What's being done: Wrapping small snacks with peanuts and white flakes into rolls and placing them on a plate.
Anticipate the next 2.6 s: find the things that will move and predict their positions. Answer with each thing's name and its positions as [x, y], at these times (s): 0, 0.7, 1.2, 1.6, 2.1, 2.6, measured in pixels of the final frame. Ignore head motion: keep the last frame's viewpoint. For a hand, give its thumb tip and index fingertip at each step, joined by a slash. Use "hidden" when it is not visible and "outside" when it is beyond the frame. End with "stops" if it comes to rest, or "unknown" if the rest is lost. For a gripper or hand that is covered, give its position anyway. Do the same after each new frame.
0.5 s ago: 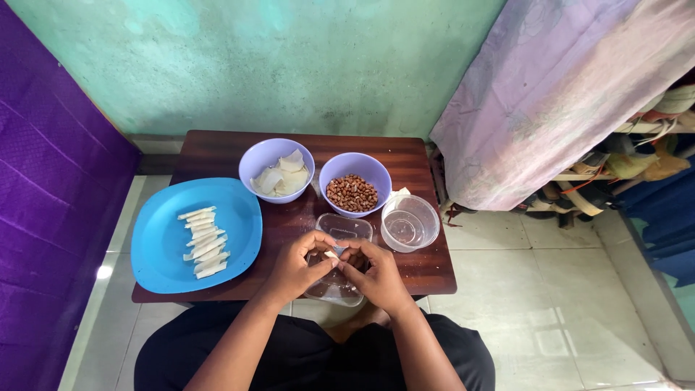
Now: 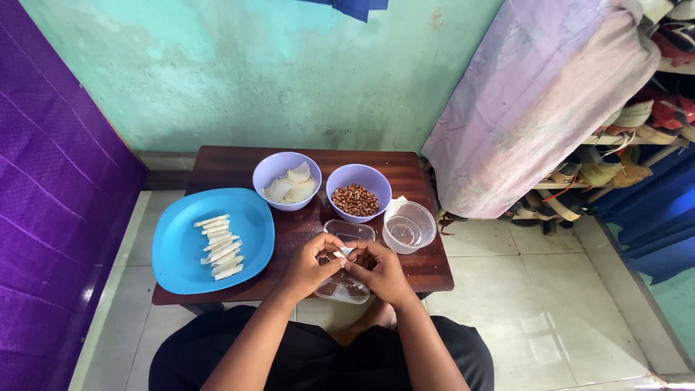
left hand: [345, 265]/[345, 248] [346, 267]/[346, 250] [340, 261]/[340, 246] [338, 257]/[336, 243] [336, 257]/[335, 241] [333, 255]/[329, 237]
right hand: [346, 269]/[345, 251] [347, 271]/[346, 255] [348, 265]/[345, 253] [348, 264]/[344, 253] [347, 263]/[341, 248] [335, 258]/[337, 249]

